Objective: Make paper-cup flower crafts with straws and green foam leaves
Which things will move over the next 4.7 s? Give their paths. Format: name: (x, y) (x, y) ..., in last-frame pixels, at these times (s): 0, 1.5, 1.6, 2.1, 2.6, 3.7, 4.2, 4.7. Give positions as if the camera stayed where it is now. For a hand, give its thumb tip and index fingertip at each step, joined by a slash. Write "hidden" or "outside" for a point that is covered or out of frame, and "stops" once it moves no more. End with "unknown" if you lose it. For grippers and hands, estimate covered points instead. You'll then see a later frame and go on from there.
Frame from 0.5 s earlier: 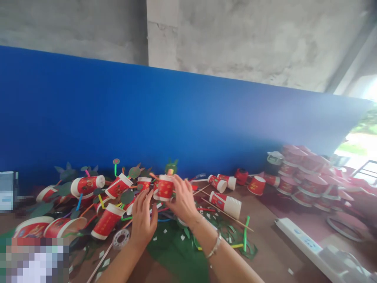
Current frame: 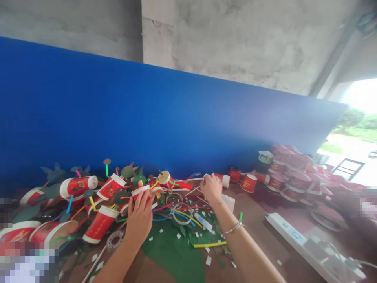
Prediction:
red and white paper cup: (212, 185) (146, 219) (147, 221) (146, 222) (149, 220) (150, 230) stops
black-handled scissors: hidden hidden (172, 233) (178, 225) (175, 229) (175, 269) stops
left hand: (148, 208)/(154, 196) (155, 224)/(145, 211) (156, 226)/(146, 213) (156, 228)/(147, 210) (156, 227)/(146, 207) (151, 232)/(154, 234) stops
right hand: (202, 183)/(202, 179) (176, 223)/(174, 227) (173, 229)/(169, 231) (175, 218)/(171, 217) (163, 215)/(169, 218) (163, 243)/(168, 242) stops

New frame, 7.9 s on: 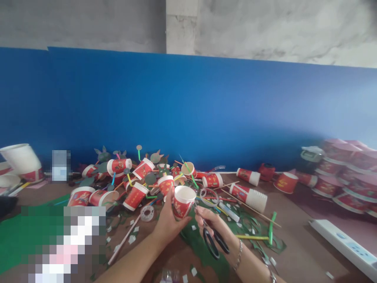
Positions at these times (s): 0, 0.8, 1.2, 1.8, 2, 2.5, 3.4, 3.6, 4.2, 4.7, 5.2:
red and white paper cup: (183, 202) (186, 200) (182, 202) (183, 194) (184, 197) (184, 201) (189, 204) (190, 209) (175, 202) stops
black-handled scissors: (210, 233) (212, 226) (212, 228) (212, 230) (212, 231) (206, 237) (210, 228) (210, 227) (204, 241) (197, 249) (197, 249)
left hand: (187, 214)/(173, 188) (184, 211)/(175, 190) (184, 209)/(177, 193) (185, 217)/(173, 187) (178, 206)/(175, 188) (173, 204)/(179, 193) (184, 210)/(189, 198) (194, 227)/(193, 200) (176, 199)/(181, 201) (173, 193)/(181, 201) (174, 195)/(180, 201)
right hand: (197, 207)/(201, 220) (201, 203)/(204, 212) (201, 210)/(201, 223) unknown

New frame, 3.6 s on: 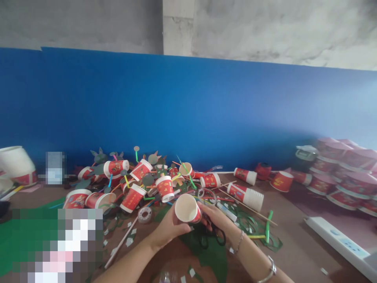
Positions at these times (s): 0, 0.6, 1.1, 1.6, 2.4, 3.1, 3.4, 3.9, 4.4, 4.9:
red and white paper cup: (188, 209) (173, 203) stops
black-handled scissors: (207, 227) (202, 242) (195, 249) (195, 250) (198, 252) (197, 250) (197, 250) (201, 247) (204, 249) (195, 250)
left hand: (191, 228)/(191, 200) (174, 200)/(179, 202) (170, 194)/(179, 201) (172, 195)/(178, 202) (172, 197)/(179, 204) (173, 196)/(177, 202) stops
right hand: (197, 201)/(201, 221) (191, 213)/(190, 219) (182, 221)/(182, 230) (182, 218)/(183, 229) (184, 219)/(183, 229) (184, 218)/(184, 228) (184, 217)/(183, 228) (187, 216)/(183, 225) (186, 216)/(183, 225) (183, 218)/(182, 228)

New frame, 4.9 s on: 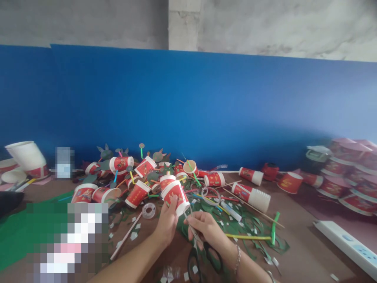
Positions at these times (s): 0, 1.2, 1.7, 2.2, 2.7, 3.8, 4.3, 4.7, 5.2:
red and white paper cup: (176, 198) (176, 198) (176, 198) (176, 198) (174, 188) (171, 179) (173, 180) (172, 179) (171, 178)
black-handled scissors: (199, 248) (196, 248) (196, 247) (203, 246) (201, 236) (191, 221) (199, 218) (192, 218) (197, 195)
left hand: (176, 195)/(179, 199) (176, 195)/(179, 197) (177, 195)/(179, 197) (177, 195)/(181, 199) (176, 185)/(177, 186) (175, 177)/(173, 174) (178, 175)/(176, 174) unknown
right hand: (187, 216)/(186, 226) (186, 216)/(186, 225) (185, 216)/(185, 226) (190, 214)/(186, 223) (184, 208)/(187, 217) (180, 195)/(183, 205) (186, 197)/(192, 206) (182, 190)/(178, 199) (195, 181)/(195, 176)

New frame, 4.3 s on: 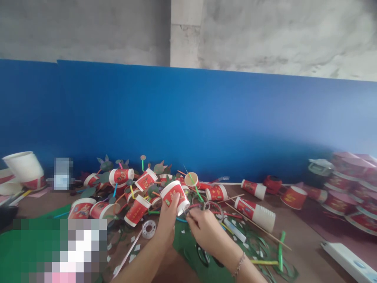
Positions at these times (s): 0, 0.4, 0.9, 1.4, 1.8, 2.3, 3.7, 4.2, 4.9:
red and white paper cup: (175, 197) (174, 196) (172, 194) (174, 195) (164, 193) stops
black-handled scissors: (203, 242) (195, 242) (200, 213) (196, 212) (198, 210) (180, 223) (178, 223) stops
right hand: (188, 217)/(195, 228) (184, 210)/(179, 218) (197, 198)/(197, 192) (196, 212)/(196, 194) (200, 207)/(193, 193) (186, 222)/(176, 208) (185, 221)/(175, 208) (188, 221)/(176, 207) (190, 225)/(176, 208)

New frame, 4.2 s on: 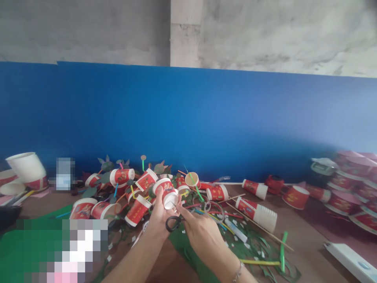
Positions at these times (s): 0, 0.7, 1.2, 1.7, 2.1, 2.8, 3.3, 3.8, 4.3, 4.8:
black-handled scissors: (179, 221) (177, 220) (177, 220) (182, 218) (188, 226) (181, 218) (189, 224) (180, 215) (190, 225) (188, 226)
left hand: (163, 187)/(174, 191) (165, 189)/(177, 192) (165, 189)/(174, 190) (165, 189)/(173, 189) (166, 187)/(175, 190) (165, 188)/(174, 189) (165, 187)/(183, 194) (172, 186)/(175, 190) stops
right hand: (188, 221)/(176, 207) (190, 225)/(176, 207) (188, 223)/(175, 209) (185, 221)/(176, 211) (182, 213)/(174, 212) (182, 222)/(175, 210) (183, 208)/(174, 209) (189, 219)/(178, 204) (184, 210)/(176, 211) (182, 212)/(174, 208)

